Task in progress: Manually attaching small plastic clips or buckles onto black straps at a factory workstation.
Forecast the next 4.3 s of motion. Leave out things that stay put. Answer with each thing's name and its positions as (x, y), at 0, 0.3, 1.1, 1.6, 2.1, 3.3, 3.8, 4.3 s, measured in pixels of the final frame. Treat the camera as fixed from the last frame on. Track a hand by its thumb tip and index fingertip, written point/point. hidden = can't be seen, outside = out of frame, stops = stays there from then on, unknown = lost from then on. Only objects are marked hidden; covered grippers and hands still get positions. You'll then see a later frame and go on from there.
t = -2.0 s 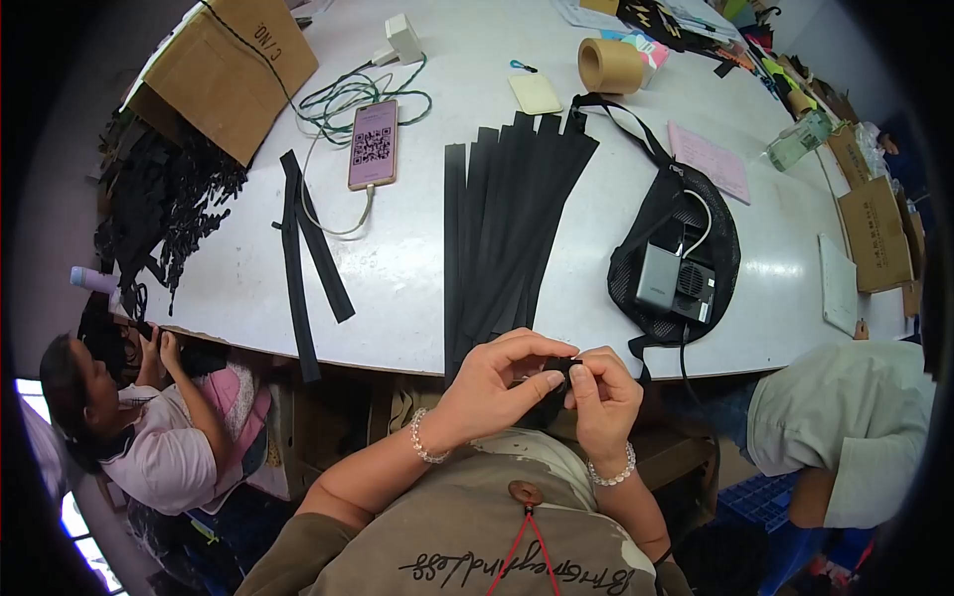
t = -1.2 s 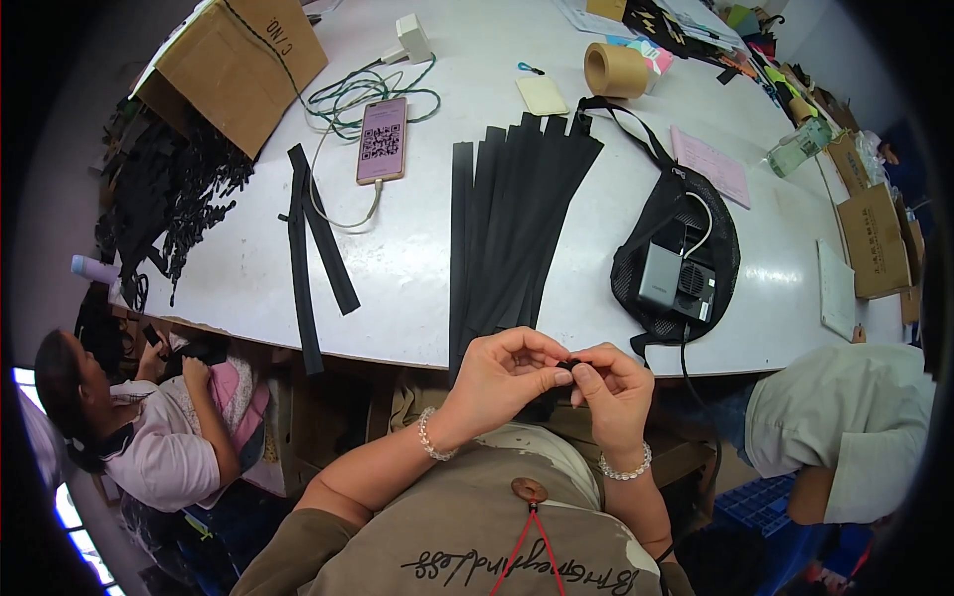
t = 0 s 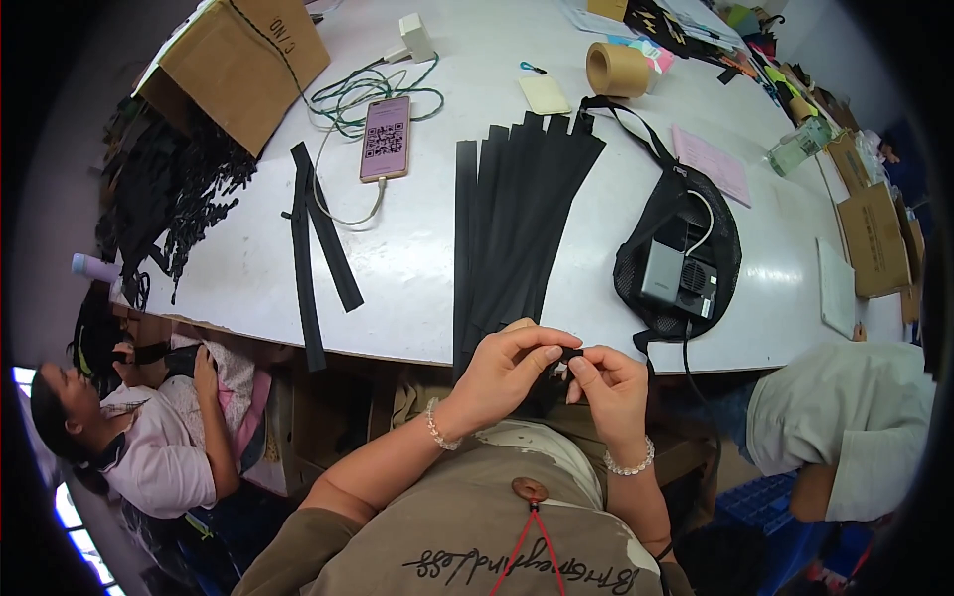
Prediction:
black zipper strap: (549, 387) (549, 387) (548, 382) (547, 385) (551, 383) (560, 386) (578, 418) (565, 414)
small black zipper slider: (563, 358) (562, 352) (566, 346) (566, 352) (568, 352) (571, 362) (585, 404) (572, 382)
left hand: (554, 352)/(568, 347) (554, 343)/(572, 339) (558, 342)/(571, 337) (559, 348)/(572, 344) (556, 347)/(568, 345) (565, 370)/(578, 355) (574, 412)/(577, 401) (560, 388)/(566, 389)
right hand: (575, 362)/(571, 366) (570, 365)/(565, 364) (578, 358)/(575, 368) (576, 364)/(576, 372) (575, 362)/(573, 368) (581, 365)/(577, 368) (597, 406)/(593, 405) (581, 391)/(581, 392)

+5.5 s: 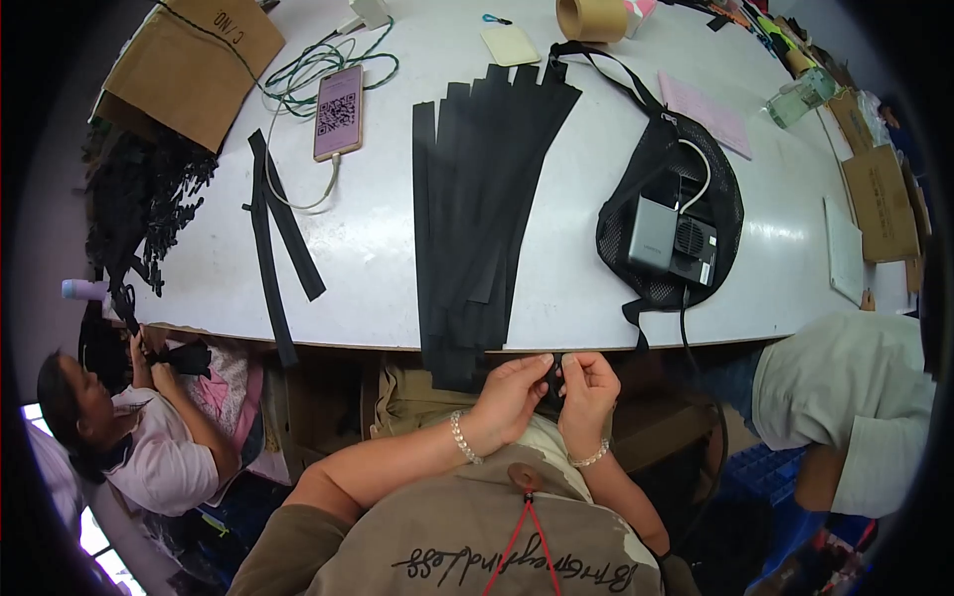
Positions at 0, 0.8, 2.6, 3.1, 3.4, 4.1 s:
black zipper strap: (555, 387) (554, 382) (559, 385) (526, 412) (547, 365) (523, 330)
left hand: (546, 360)/(553, 359) (548, 362)/(556, 364) (550, 317)/(551, 338) (519, 316)/(520, 343) (538, 334)/(544, 340) (487, 223)/(508, 251)
right hand: (571, 359)/(568, 364) (571, 365)/(569, 371) (553, 349)/(542, 357) (536, 432)/(537, 431) (552, 372)/(538, 377) (539, 330)/(524, 331)

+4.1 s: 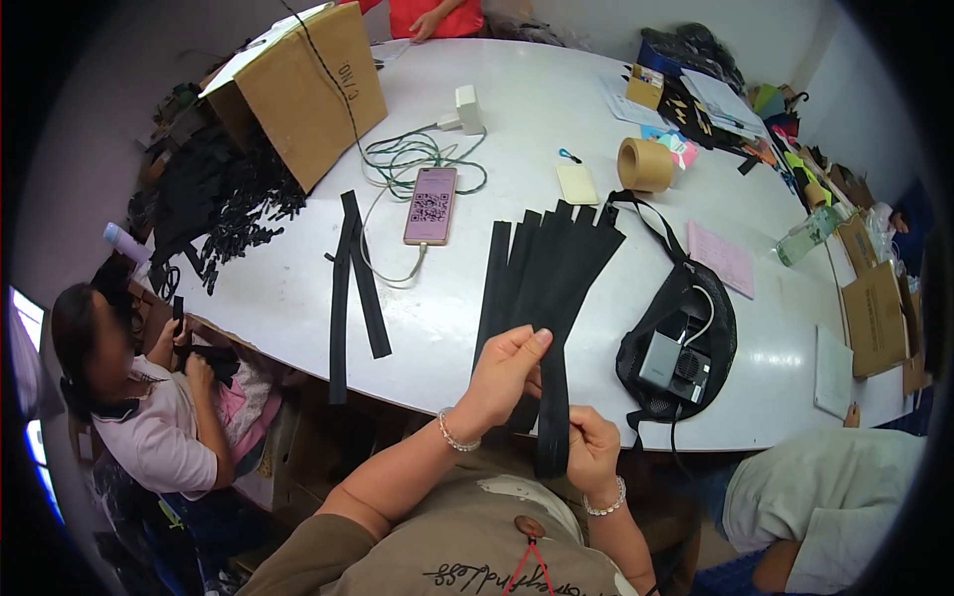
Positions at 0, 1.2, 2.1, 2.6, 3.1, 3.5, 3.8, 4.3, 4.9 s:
black zipper strap: (553, 417) (336, 289) (327, 299) stops
bunch of black zipper sliders: hidden hidden hidden (225, 239) (246, 215) (565, 281) (623, 314) (612, 330) (612, 330)
left hand: (546, 333)/(555, 356) (321, 258)/(321, 253) (266, 218)/(256, 217) (228, 233)/(236, 238) (235, 197)/(233, 205) (558, 241)/(561, 259) (625, 285)/(609, 301) (617, 310)/(624, 299) (627, 297)/(627, 289)
right hand: (566, 419)/(554, 418) (584, 413)/(578, 409) stops

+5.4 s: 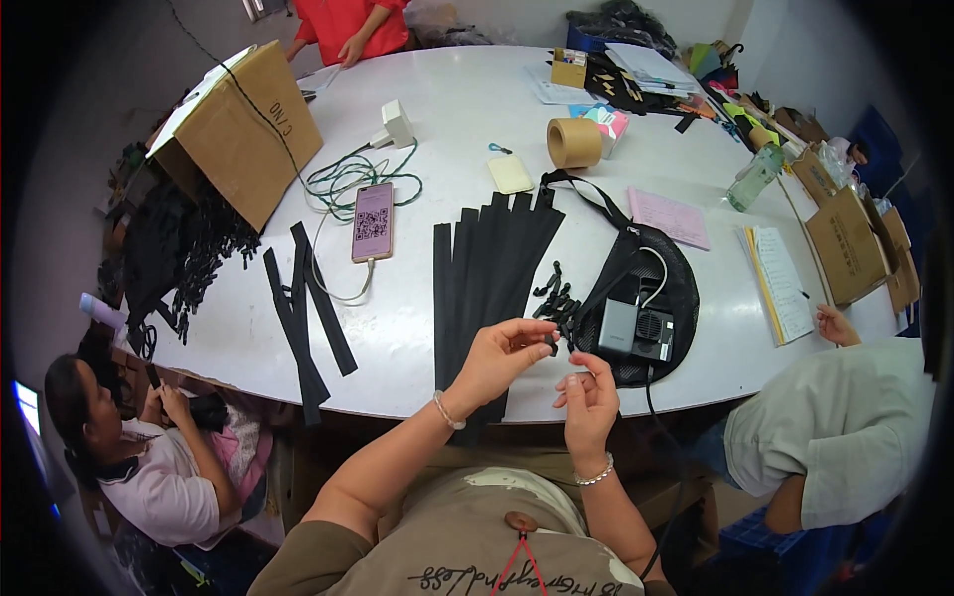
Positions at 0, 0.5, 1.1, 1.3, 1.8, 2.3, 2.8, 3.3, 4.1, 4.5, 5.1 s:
black zipper strap: (510, 291) (510, 291) (511, 290) (509, 292) (533, 386) (554, 409) (546, 436) (531, 405) (543, 421) stops
small black zipper slider: (552, 344) (548, 376) (535, 392) (543, 388) (565, 375) (564, 393) (578, 394) (591, 395) hidden hidden hidden
left hand: (548, 351)/(554, 329) (545, 385)/(555, 365) (519, 271)/(509, 260) (511, 264)/(502, 260) (528, 401)/(529, 403) (530, 357)/(538, 341) (551, 375)/(548, 372) (539, 372)/(543, 357) (548, 402)/(554, 398) (536, 391)/(547, 391) (553, 395)/(549, 401)
right hand: (576, 377)/(573, 363) (557, 377)/(550, 378) (557, 383)/(553, 380) unknown

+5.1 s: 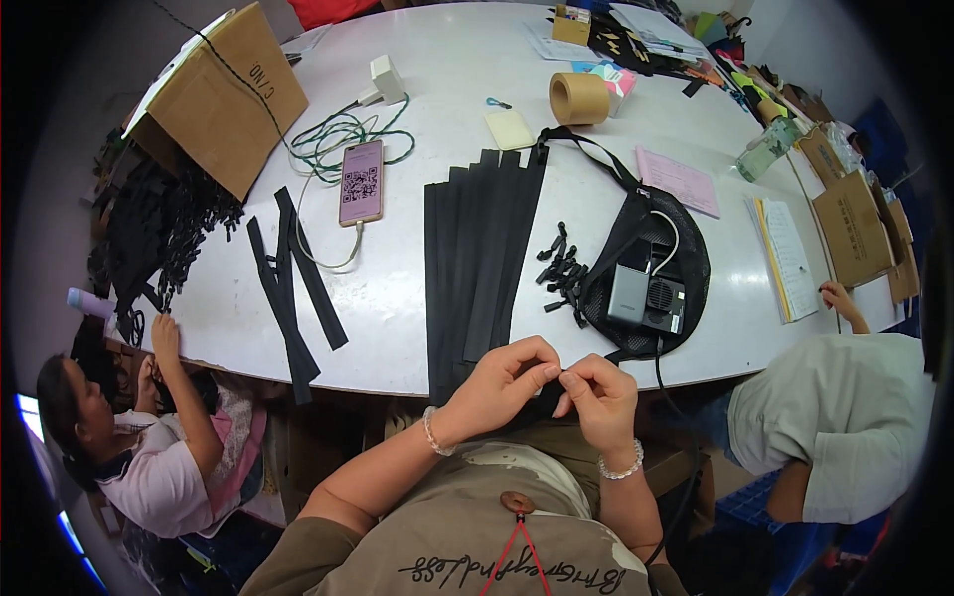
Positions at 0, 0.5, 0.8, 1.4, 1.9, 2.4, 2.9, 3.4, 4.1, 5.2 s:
black zipper strap: (549, 399) (553, 375) (546, 385) (557, 388) (562, 394) (562, 392) (571, 390) (568, 394) (577, 391) (568, 409)
small black zipper slider: hidden hidden hidden (538, 356) (551, 371) (528, 376) (558, 375) (556, 396) (543, 352) (550, 368)
left hand: (560, 369)/(555, 374) (521, 325)/(526, 333) (543, 345)/(548, 345) (535, 360)/(554, 342) (550, 383)/(556, 363) (543, 377)/(547, 362) (558, 380)/(558, 369) (553, 378)/(569, 373) (529, 347)/(541, 334) (541, 371)/(552, 357)
right hand: (566, 378)/(566, 385) (607, 359)/(599, 364) (548, 370)/(565, 361) (562, 376)/(566, 378) (563, 377)/(561, 373) (563, 374)/(561, 372) (565, 372)/(566, 371) (564, 380)/(570, 375) (580, 376)/(574, 367) (566, 382)/(561, 390)

